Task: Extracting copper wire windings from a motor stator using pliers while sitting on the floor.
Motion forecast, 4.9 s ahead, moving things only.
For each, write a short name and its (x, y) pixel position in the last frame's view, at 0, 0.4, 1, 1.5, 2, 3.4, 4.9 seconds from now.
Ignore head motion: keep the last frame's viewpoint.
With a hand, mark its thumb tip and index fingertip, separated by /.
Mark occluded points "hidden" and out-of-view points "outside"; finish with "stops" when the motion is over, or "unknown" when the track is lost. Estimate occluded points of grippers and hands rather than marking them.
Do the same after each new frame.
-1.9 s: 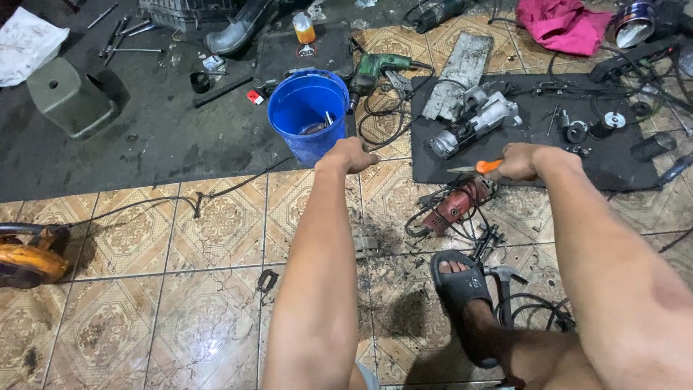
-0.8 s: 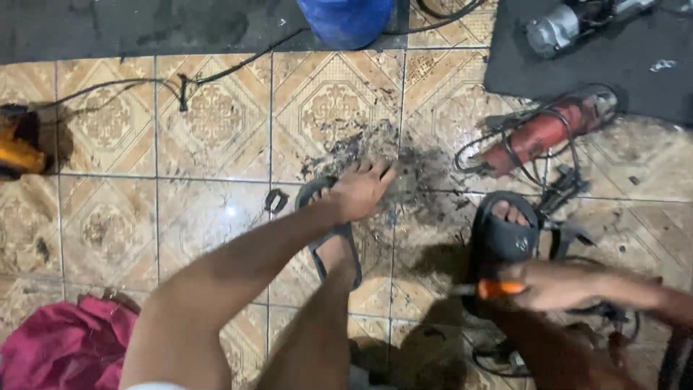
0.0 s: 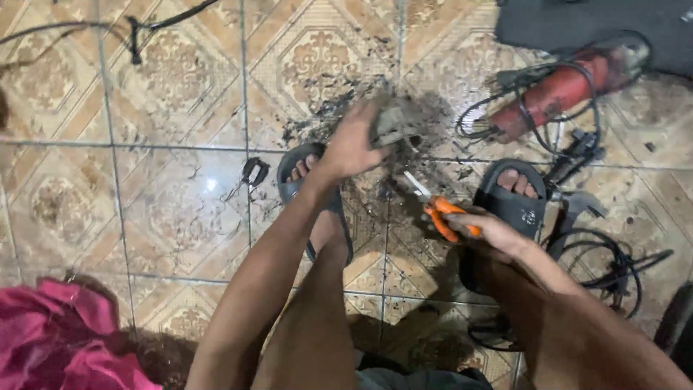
orange-handled needle-nose pliers: (437, 205) (436, 195) (445, 185) (442, 190) (434, 202) (422, 206) (404, 199)
gray metal motor stator: (396, 125) (393, 116) (392, 119) (394, 122) (391, 126) (378, 137) (389, 148)
left hand: (398, 148)/(389, 98) (421, 122)/(404, 104) (405, 134)/(366, 91) (414, 128)/(371, 108) (413, 128)/(372, 101) (387, 152)/(358, 121) (401, 165)/(373, 141)
right hand: (440, 215)/(434, 220) (451, 211)/(438, 205) (460, 204)/(446, 201) (458, 209)/(442, 201) (445, 221)/(435, 216) (435, 222)/(422, 217) (425, 194)/(396, 204)

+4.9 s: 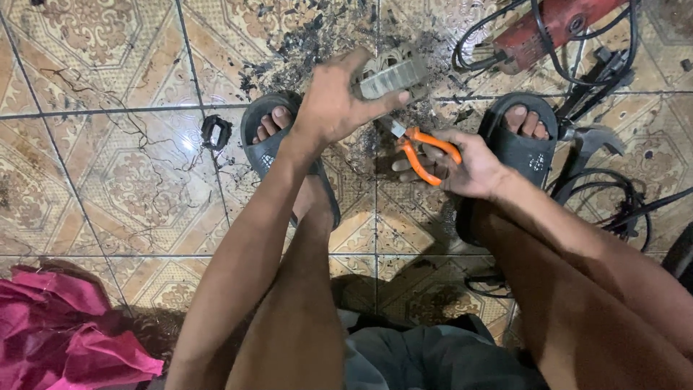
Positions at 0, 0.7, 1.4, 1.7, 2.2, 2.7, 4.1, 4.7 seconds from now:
orange-handled needle-nose pliers: (410, 139) (406, 139) (410, 137) (415, 130) (415, 141) (419, 121) (419, 106) (412, 124)
gray metal motor stator: (391, 79) (389, 72) (389, 67) (377, 57) (383, 57) (383, 56) stops
left hand: (406, 101)/(373, 66) (401, 91)/(363, 68) (398, 84)/(365, 69) (381, 65)/(351, 60) (391, 68)/(357, 65) (395, 68)/(340, 35) (402, 54)/(368, 21) (397, 51)/(362, 21)
right hand: (436, 133)/(402, 145) (418, 139)/(401, 151) (417, 144)/(403, 148) (424, 154)/(437, 132) (426, 150)/(408, 159) (421, 127)/(410, 134) (431, 111)/(408, 110) (415, 145)/(410, 128)

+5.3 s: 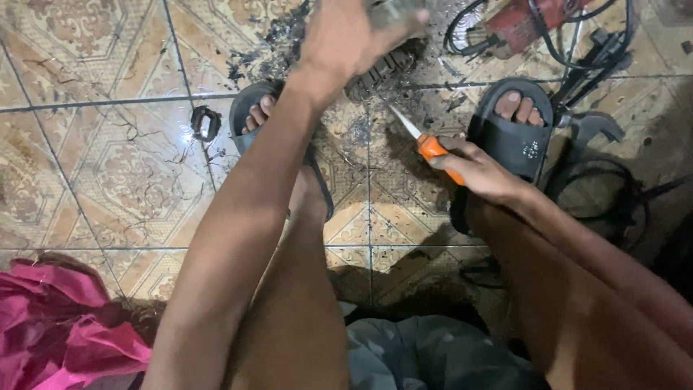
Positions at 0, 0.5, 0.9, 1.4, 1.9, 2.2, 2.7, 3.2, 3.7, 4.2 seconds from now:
orange-handled needle-nose pliers: (428, 145) (444, 107) (440, 106) (423, 132) (425, 125) (429, 128) (414, 123) (415, 113) (397, 120) (419, 160)
left hand: (424, 17)/outside (399, 33)/(354, 7) (415, 26)/(363, 3) (424, 40)/(368, 16) (426, 31)/(370, 37) (426, 31)/(362, 24) (428, 27)/(369, 43) (422, 31)/(371, 42) (424, 23)/(362, 63) (421, 24)/(371, 23)
right hand: (436, 161)/(428, 156) (454, 123)/(441, 124) (442, 127)/(439, 127) (424, 148)/(417, 146) (427, 151)/(443, 147) (434, 144)/(435, 136) (419, 147)/(430, 141) (419, 119)/(410, 122) (406, 150)/(413, 117) (425, 179)/(429, 176)

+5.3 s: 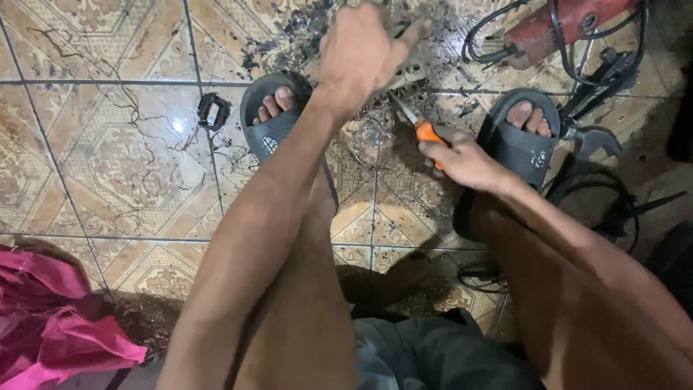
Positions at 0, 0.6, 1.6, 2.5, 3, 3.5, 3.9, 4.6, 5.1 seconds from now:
orange-handled needle-nose pliers: (424, 131) (423, 138) (421, 119) (422, 130) (418, 120) (423, 123) (422, 121) (435, 144) (442, 145)
gray metal motor stator: (403, 54) (401, 50) (398, 49) (410, 47) (416, 48) (414, 46) (416, 44) (412, 50) (413, 57)
thin copper wire strand: hidden hidden hidden (427, 123) (428, 140) (419, 136) (422, 149) stops
left hand: (423, 21)/(382, 38) (409, 15)/(383, 36) (402, 4)/(380, 13) (403, 22)/(371, 67) (401, 25)/(370, 69) (408, 20)/(371, 64) (407, 19)/(374, 64) (399, 22)/(373, 65) (401, 32)/(373, 72)
right hand: (426, 147)/(418, 149) (427, 155)/(414, 149) (427, 149)/(433, 126) (434, 141)/(421, 147) (423, 123)/(413, 138) (426, 139)/(420, 126) (433, 127)/(421, 135) (442, 156)/(431, 166) (453, 154)/(456, 154)

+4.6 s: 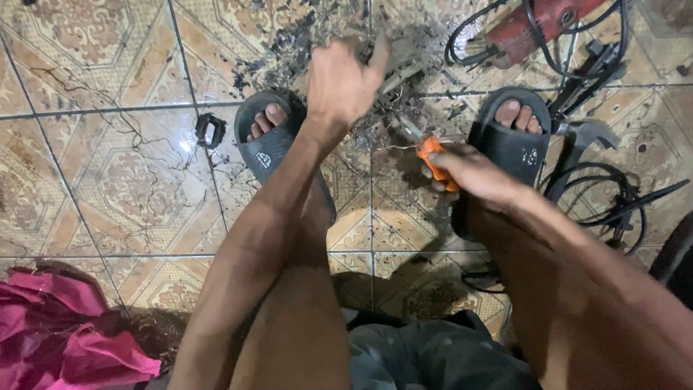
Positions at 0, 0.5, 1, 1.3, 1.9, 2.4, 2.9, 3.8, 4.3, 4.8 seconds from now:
orange-handled needle-nose pliers: (428, 147) (436, 148) (426, 139) (427, 140) (426, 144) (421, 141) (424, 141) (415, 129) (421, 124) (413, 124)
thin copper wire strand: (394, 146) (394, 146) (394, 146) (394, 146) (394, 146) (394, 146) (394, 146) (401, 150) (410, 134) (408, 145)
right hand: (435, 159)/(426, 169) (447, 157)/(451, 155) (438, 143)/(419, 151) (441, 149)/(426, 154) (431, 158)/(430, 152) (433, 149)/(415, 155) (433, 162)/(430, 152) (422, 150)/(422, 146) (433, 123)/(414, 125) (417, 138)/(432, 152)

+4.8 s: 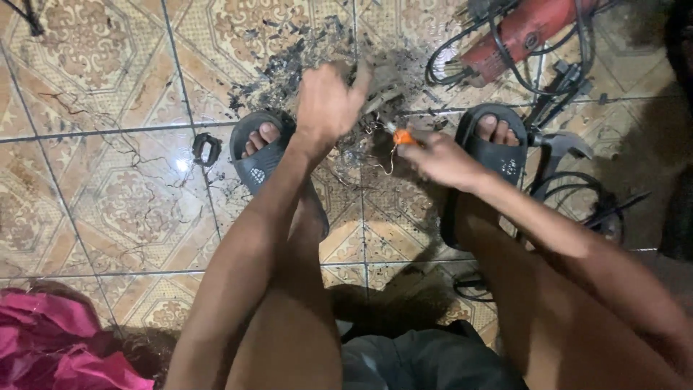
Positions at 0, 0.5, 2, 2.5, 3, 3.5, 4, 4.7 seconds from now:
orange-handled needle-nose pliers: (402, 136) (409, 127) (389, 134) (403, 125) (395, 122) (395, 118) (391, 117) (387, 118)
gray metal motor stator: (378, 86) (382, 84) (384, 78) (385, 82) (383, 77) (385, 79) (383, 75) (381, 68)
thin copper wire strand: (391, 154) (392, 136) (387, 148) (400, 142) (386, 145) (386, 140) (399, 115) (385, 124)
left hand: (367, 60)/(351, 99) (372, 58)/(351, 96) (373, 54)/(350, 95) (377, 57)/(351, 99) (372, 49)/(351, 92) (370, 52)/(355, 87) (371, 47)/(359, 80) (364, 47)/(356, 85)
right hand: (406, 150)/(421, 163) (412, 126)/(407, 139) (391, 156)/(401, 147) (406, 121)/(397, 132) (396, 139)/(411, 136) (401, 128)/(403, 132) (385, 114)/(382, 115) (386, 134)/(380, 126)

